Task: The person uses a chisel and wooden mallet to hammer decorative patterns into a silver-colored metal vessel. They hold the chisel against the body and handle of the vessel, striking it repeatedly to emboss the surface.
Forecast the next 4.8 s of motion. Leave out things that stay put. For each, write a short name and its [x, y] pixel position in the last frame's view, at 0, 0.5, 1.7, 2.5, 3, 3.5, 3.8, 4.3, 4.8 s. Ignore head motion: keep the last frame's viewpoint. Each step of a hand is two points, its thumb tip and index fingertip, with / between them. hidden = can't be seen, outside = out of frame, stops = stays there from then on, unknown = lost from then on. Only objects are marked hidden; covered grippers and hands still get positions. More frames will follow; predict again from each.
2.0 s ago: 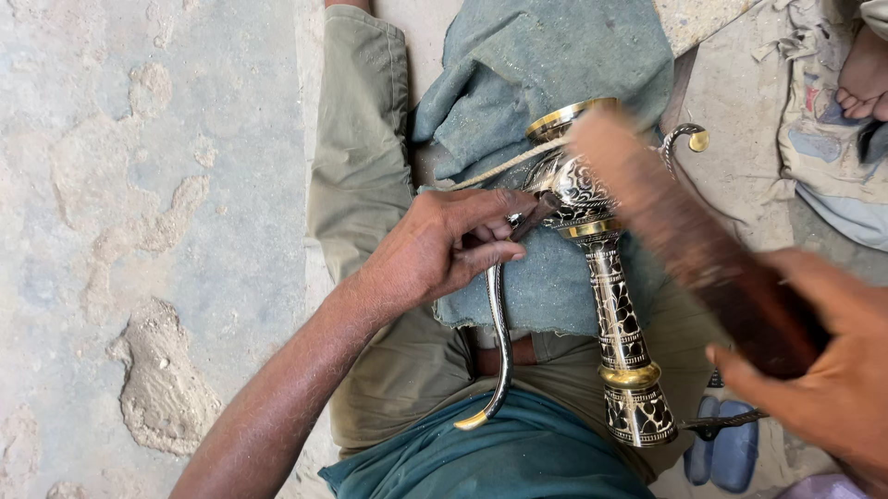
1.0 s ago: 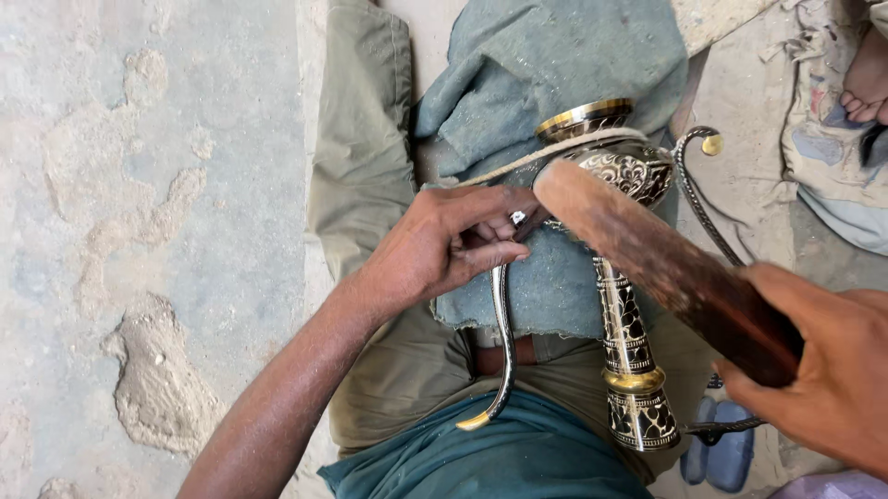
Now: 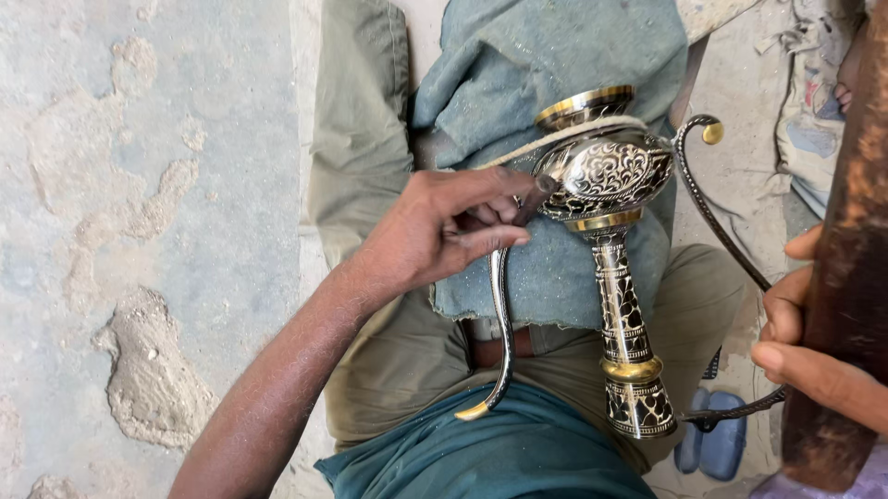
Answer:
wooden mallet stick: [853, 263] [779, 230] [753, 177] [687, 245] [863, 262] [668, 145] [720, 134] [693, 128] [668, 131]
right hand: [771, 352]/[805, 284] [725, 355]/[747, 301] [703, 308]/[737, 266] [753, 328]/[765, 278] [759, 328]/[786, 283] [675, 279]/[709, 223] [659, 260]/[695, 211] [672, 258]/[708, 212] [674, 263]/[708, 218]

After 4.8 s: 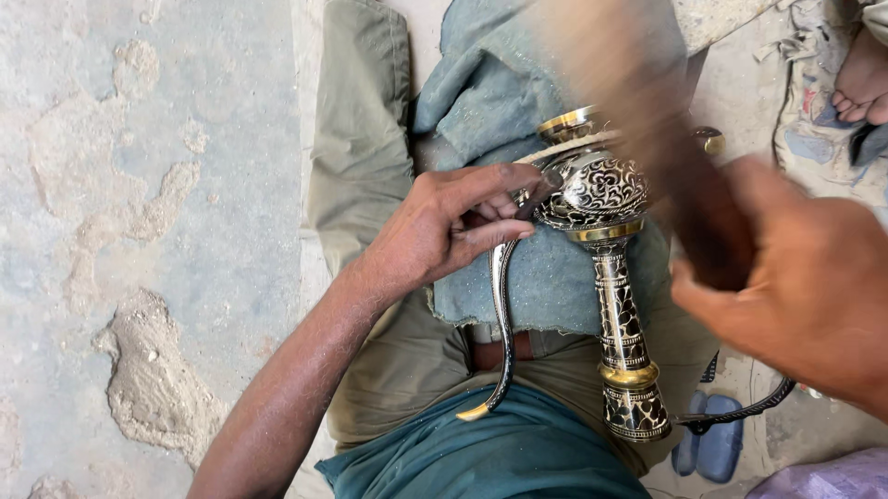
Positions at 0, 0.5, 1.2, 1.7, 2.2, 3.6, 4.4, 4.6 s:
wooden mallet stick: [659, 139] [636, 149] [793, 197] [855, 285] [748, 142] [741, 161] [832, 114] [800, 91]
small metal chisel: [537, 195] [532, 198] [484, 151] [519, 205] [523, 222] [520, 205] [484, 164] [499, 165]
left hand: [527, 240]/[541, 181] [523, 239]/[534, 183] [496, 202]/[486, 144] [513, 241]/[519, 187] [519, 260]/[531, 206] [517, 244]/[524, 184] [498, 206]/[489, 144] [508, 211]/[495, 150]
right hand: [667, 267]/[699, 222] [668, 259]/[690, 206] [727, 285]/[743, 225] [784, 310]/[797, 280] [778, 276]/[768, 241] [815, 263]/[789, 229] [835, 265]/[830, 232] [840, 254]/[830, 222]

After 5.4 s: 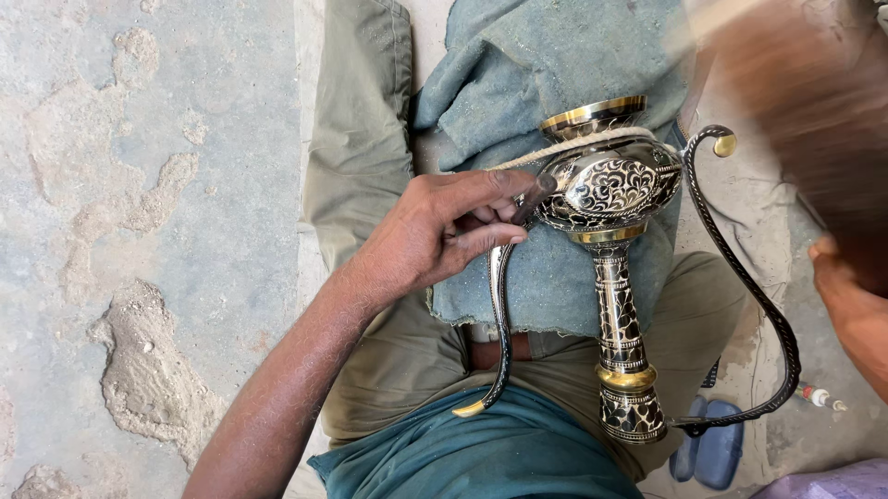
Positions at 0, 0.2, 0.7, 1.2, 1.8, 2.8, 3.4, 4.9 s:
wooden mallet stick: [826, 125] [717, 210] [735, 201] [603, 271] hidden hidden hidden hidden
small metal chisel: [533, 200] [527, 215] [463, 208] hidden hidden [452, 97] [378, 87] [325, 271]
ornate metal ewer: [609, 248] [609, 248] [609, 248] [609, 248] [609, 248] [603, 206] [550, 236] [490, 325]
white knotted rope loop: [559, 147] [559, 147] [559, 147] [559, 147] [559, 147] [559, 147] [608, 129] [635, 74]
left hand: [520, 240]/[537, 179] [522, 246]/[537, 192] [471, 240]/[463, 205] [494, 246]/[491, 214] [497, 268]/[514, 242] [516, 80]/[511, 84] [447, 116]/[444, 114] [336, 279]/[339, 251]
right hand: [847, 278]/[842, 250] [797, 288]/[796, 258] [795, 295]/[815, 234] [584, 292]/[611, 259] [554, 285]/[574, 253] [601, 360]/[545, 333] [545, 348]/[588, 282] [608, 257]/[607, 248]

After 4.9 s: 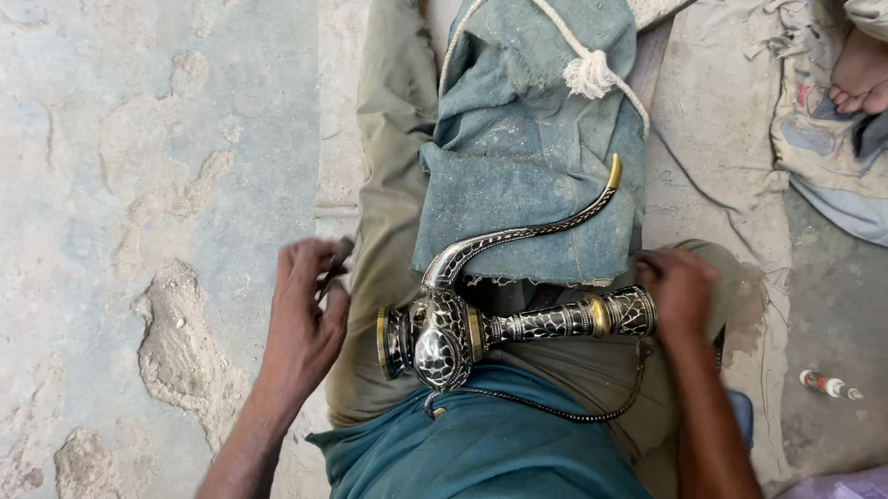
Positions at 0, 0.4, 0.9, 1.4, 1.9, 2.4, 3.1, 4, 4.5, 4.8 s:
wooden mallet stick: hidden hidden [837, 334] [712, 278] [828, 333] [832, 291] [670, 274] [719, 236] [654, 271] [707, 254]
small metal chisel: [334, 266] [486, 178] [577, 195] [588, 215] [572, 197] [562, 202] [555, 205] [542, 202] [545, 207] [554, 207]
left hand: [344, 274]/[348, 248] [497, 214]/[501, 187] [562, 224]/[590, 176] [573, 235]/[613, 205] [555, 228]/[584, 180] [545, 233]/[571, 185] [545, 230]/[564, 185] [529, 230]/[548, 190] [537, 236]/[561, 189] [535, 238]/[564, 191]
right hand: [644, 268]/[644, 259] [600, 261]/[610, 248] [753, 333]/[805, 289] [693, 335]/[721, 296] [716, 340]/[760, 300] [731, 325]/[759, 295] [676, 346]/[712, 317] [674, 336]/[707, 300] [665, 346]/[707, 320] [661, 353]/[703, 327]

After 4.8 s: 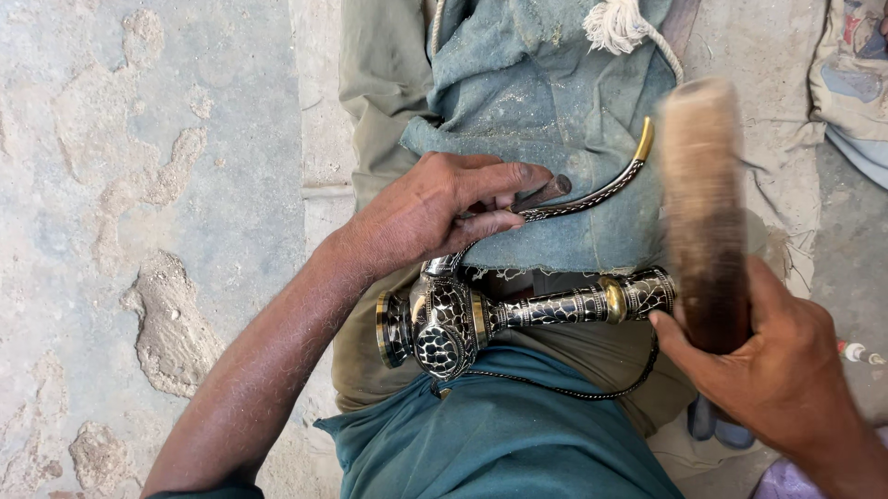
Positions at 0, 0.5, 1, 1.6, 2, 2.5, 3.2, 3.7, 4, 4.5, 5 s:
wooden mallet stick: [708, 229] [661, 257] [733, 250] [716, 271] [809, 261] [687, 205] [640, 248] [685, 240] [640, 255] [709, 245] [672, 253]
small metal chisel: [541, 193] [539, 202] [546, 202] [532, 180] [506, 178] [505, 192] [516, 202] [530, 203] [526, 206] [534, 206] [536, 199]
left hand: [522, 229]/[551, 175] [525, 230]/[558, 181] [529, 234]/[560, 184] [519, 215]/[540, 171] [503, 214]/[497, 179] [501, 223]/[510, 174] [509, 230]/[528, 182] [511, 233]/[539, 181] [510, 234]/[539, 181] [515, 234]/[548, 189] [513, 230]/[548, 177]
right hand: [657, 334]/[702, 306] [656, 333]/[697, 302] [666, 339]/[703, 310] [663, 339]/[686, 310] [687, 329]/[718, 269] [674, 310]/[711, 263] [661, 325]/[699, 289] [647, 328]/[687, 293] [644, 335]/[678, 299] [656, 337]/[689, 301] [680, 346]/[706, 323]

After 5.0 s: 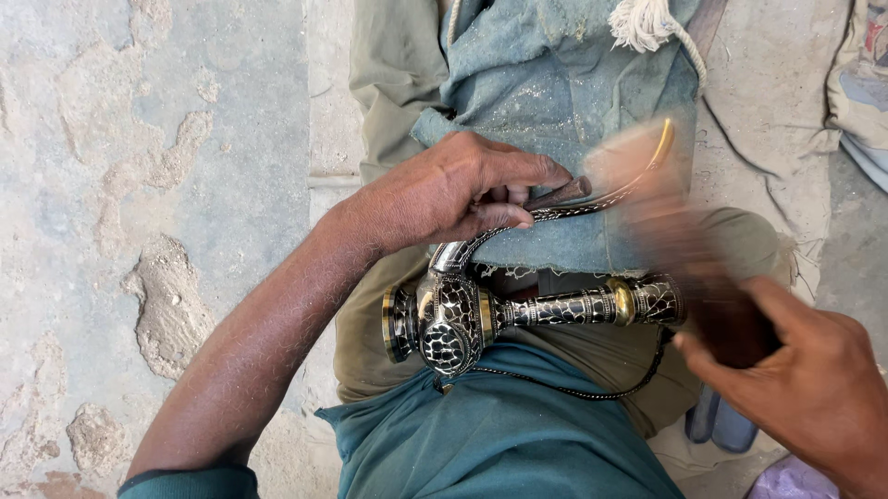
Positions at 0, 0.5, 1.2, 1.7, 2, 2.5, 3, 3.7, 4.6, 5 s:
wooden mallet stick: [687, 256] [806, 228] [697, 243] [747, 216] [697, 249] [809, 278] [667, 130] [808, 232] [622, 185] [628, 172]
small metal chisel: [558, 195] [546, 176] [548, 180] [550, 185] [550, 191] [502, 168] [465, 180] [446, 185] [470, 195] [475, 195]
left hand: [532, 225]/[572, 173] [531, 218]/[554, 164] [535, 217]/[565, 155] [533, 222]/[567, 162] [531, 223]/[567, 167] [494, 213]/[508, 153] [479, 217]/[466, 176] [466, 222]/[448, 179] [475, 223]/[467, 174] [481, 228]/[476, 176]
right hand: [690, 349]/[717, 328] [706, 340]/[738, 298] [714, 315]/[747, 236] [707, 312]/[740, 232] [721, 324]/[752, 269] [735, 298]/[786, 220] [703, 214]/[698, 136] [747, 231]/[745, 228] [678, 279]/[664, 165] [675, 272]/[676, 162]

